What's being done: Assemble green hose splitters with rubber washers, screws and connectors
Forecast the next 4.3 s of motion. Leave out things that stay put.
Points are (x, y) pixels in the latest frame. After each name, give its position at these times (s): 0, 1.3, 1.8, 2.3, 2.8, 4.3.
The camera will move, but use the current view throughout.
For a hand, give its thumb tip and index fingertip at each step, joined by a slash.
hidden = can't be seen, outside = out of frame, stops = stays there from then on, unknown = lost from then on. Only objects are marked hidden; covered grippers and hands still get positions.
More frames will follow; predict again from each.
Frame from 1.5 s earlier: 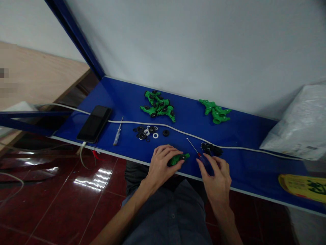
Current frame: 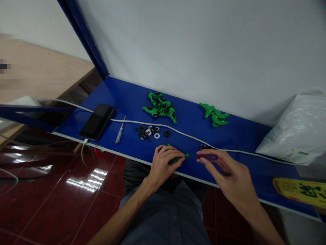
screwdriver with red and purple handle: (200, 157) (185, 151) (187, 153) (188, 153) (188, 154) hidden
right hand: (202, 160)/(202, 156) (195, 157)/(180, 153) (201, 158)/(186, 153) (203, 157)/(189, 154) (211, 172)/(185, 157) (201, 160)/(184, 154)

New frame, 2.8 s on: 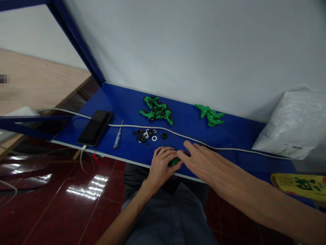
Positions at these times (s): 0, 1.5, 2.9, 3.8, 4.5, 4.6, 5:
right hand: (206, 170)/(180, 158) (196, 160)/(180, 155) (202, 167)/(183, 157) (203, 166)/(182, 158) (191, 158)/(184, 159) stops

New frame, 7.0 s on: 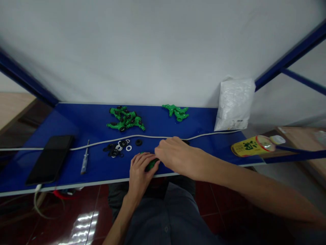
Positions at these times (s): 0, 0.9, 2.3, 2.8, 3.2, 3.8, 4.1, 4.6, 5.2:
green Y-shaped hose splitter: (151, 164) (156, 157) (155, 154) (155, 154) (155, 154) (152, 157) (151, 159) (150, 156) (154, 158)
screwdriver with red and purple handle: hidden (179, 151) (185, 157) stops
small black valve knob: hidden hidden (165, 160) (167, 163) (164, 165) (144, 164) (145, 164) (145, 163) (147, 158)
left hand: (157, 161)/(157, 158) (157, 156)/(158, 154) (163, 165)/(165, 158) (165, 167)/(166, 158) (160, 171)/(161, 162) (149, 165)/(146, 148) (149, 164)/(148, 151) (150, 165)/(148, 150) (154, 164)/(148, 151)
right hand: (163, 156)/(163, 160) (181, 150)/(180, 146) (166, 164)/(167, 159) (171, 163)/(165, 161) (165, 166)/(162, 163) (149, 155)/(148, 155) (148, 156)/(147, 157) (148, 157)/(149, 157) (172, 140)/(171, 141)

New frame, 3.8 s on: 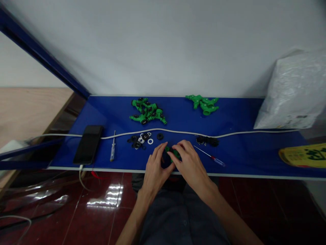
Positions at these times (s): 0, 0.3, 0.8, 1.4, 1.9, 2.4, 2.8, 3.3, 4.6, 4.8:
left hand: (171, 161)/(167, 143) (171, 160)/(170, 146) (172, 161)/(170, 145) (175, 161)/(170, 146) (176, 161)/(171, 146) (175, 158)/(169, 145) (173, 156)/(171, 148) (172, 157)/(172, 148) (171, 152)/(171, 146) (172, 150)/(172, 148)
right hand: (171, 151)/(170, 151) (170, 152)/(169, 152) (170, 152)/(170, 152) (197, 136)/(195, 138) (197, 136)/(194, 138) (188, 138)/(186, 140) (174, 149)/(171, 150) (174, 153)/(170, 153) (214, 159)/(213, 150) (214, 164)/(214, 156)

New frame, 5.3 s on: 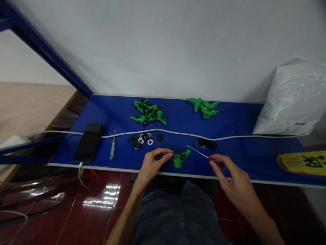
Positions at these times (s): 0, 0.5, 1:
green Y-shaped hose splitter: (179, 159) (178, 149) (178, 149)
screwdriver with red and purple handle: (209, 159) (203, 155) (225, 157)
left hand: (172, 154)/(172, 153) (171, 158)/(174, 153) (158, 182)/(161, 181)
right hand: (213, 163)/(212, 159) (204, 160)/(202, 153) (219, 161)/(218, 157)

